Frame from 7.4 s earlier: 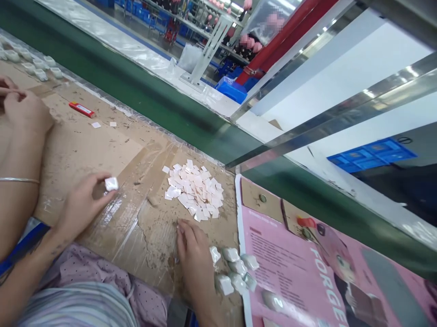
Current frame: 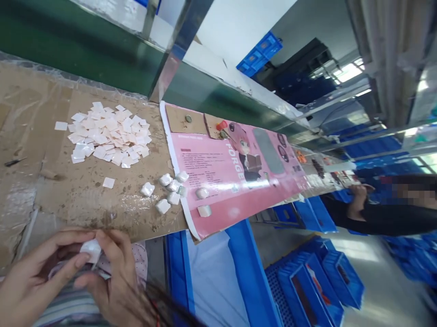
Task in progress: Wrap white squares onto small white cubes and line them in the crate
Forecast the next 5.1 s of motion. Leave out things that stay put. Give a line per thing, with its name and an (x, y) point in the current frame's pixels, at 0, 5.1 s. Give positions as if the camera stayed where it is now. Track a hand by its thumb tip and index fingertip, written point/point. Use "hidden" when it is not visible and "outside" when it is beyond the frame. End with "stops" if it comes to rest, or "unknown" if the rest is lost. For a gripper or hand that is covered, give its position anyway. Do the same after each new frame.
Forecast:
small white cube with yellow face: (90, 251) (81, 231)
white square sheet: (109, 183) (111, 194)
left hand: (81, 256)/(86, 241) (83, 228)/(81, 226)
right hand: (80, 280)/(98, 235) (109, 192)/(112, 194)

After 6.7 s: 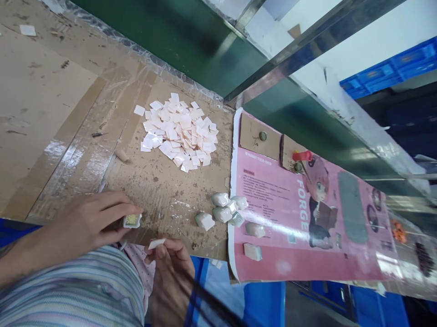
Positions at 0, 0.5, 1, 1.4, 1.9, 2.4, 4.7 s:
white square sheet: (156, 243) (138, 246) (141, 236) (134, 224) (135, 221) stops
right hand: (159, 243)/(155, 245) (139, 256)/(141, 251) (132, 257)/(130, 243) (137, 254)/(131, 231) (138, 250)/(131, 228) (140, 253)/(134, 225) (135, 244)/(126, 232)

